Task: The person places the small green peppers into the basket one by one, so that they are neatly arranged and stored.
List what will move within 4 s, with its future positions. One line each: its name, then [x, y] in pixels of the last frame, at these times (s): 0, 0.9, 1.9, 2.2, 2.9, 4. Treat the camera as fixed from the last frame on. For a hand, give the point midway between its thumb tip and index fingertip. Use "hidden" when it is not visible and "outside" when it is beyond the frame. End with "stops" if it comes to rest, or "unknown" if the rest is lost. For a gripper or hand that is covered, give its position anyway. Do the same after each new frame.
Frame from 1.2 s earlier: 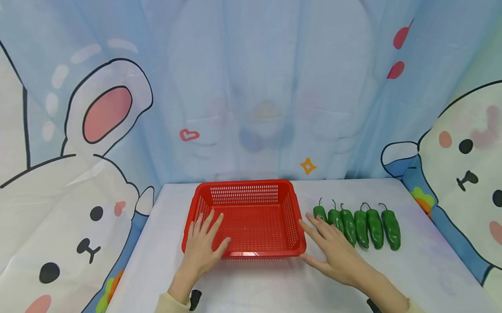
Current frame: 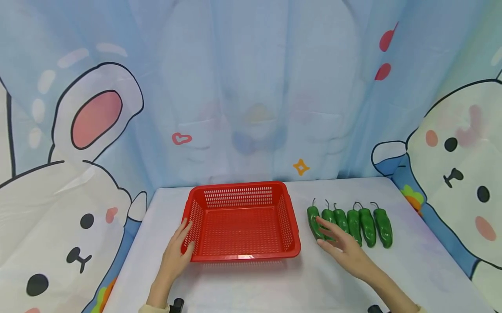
right hand: [327, 226] [347, 223] [375, 214] [382, 209] [393, 211] [395, 213]

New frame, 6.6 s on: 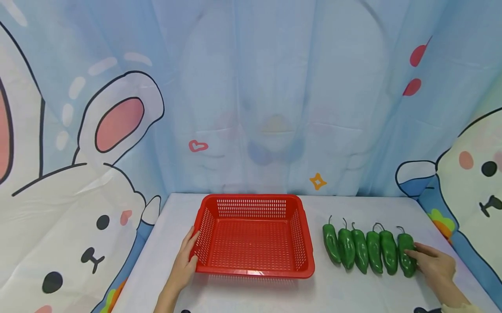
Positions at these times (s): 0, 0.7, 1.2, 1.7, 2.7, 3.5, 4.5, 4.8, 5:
small green pepper: [407, 254] [415, 258] [407, 258] [408, 259] [400, 247] [370, 234] [332, 236] [321, 232] [314, 231]
right hand: [421, 246] [427, 251] [423, 248] [421, 249] [414, 235] [390, 224] [352, 223] [341, 221] [333, 220]

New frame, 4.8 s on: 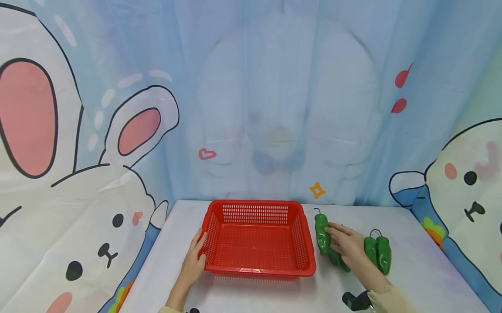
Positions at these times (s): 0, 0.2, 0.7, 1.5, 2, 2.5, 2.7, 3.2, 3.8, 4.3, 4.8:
small green pepper: [322, 233] [315, 232] [296, 230] [271, 229] [258, 229] [247, 233] [241, 235] [228, 241] [222, 245] stops
right hand: [340, 224] [333, 223] [314, 220] [289, 218] [276, 219] [265, 222] [259, 224] [247, 230] [240, 233] stops

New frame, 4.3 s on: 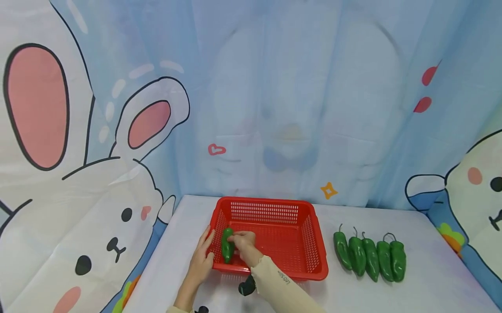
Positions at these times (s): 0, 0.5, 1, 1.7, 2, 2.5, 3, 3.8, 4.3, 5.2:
right hand: [245, 234] [246, 234] [245, 236] [245, 237] [245, 237] [255, 232] [259, 228] [271, 230] [283, 229] [316, 223]

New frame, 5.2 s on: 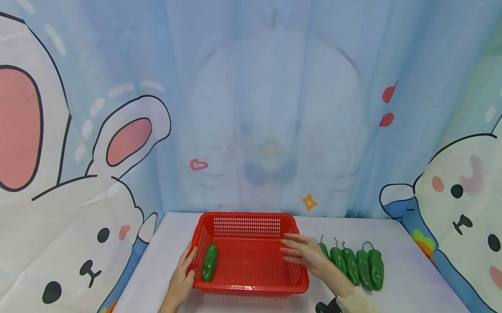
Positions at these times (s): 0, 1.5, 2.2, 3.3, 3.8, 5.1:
right hand: [298, 234] [338, 238] [369, 237] unknown

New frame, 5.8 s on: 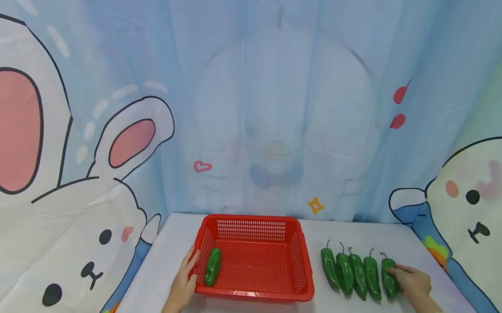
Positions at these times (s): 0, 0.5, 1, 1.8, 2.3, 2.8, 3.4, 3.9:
small green pepper: [390, 277] [391, 278] [395, 278] [390, 267] [375, 260] [360, 254] [344, 248] [329, 244]
right hand: [405, 268] [406, 268] [410, 267] [402, 255] [389, 248] [373, 241] [359, 236] [344, 231]

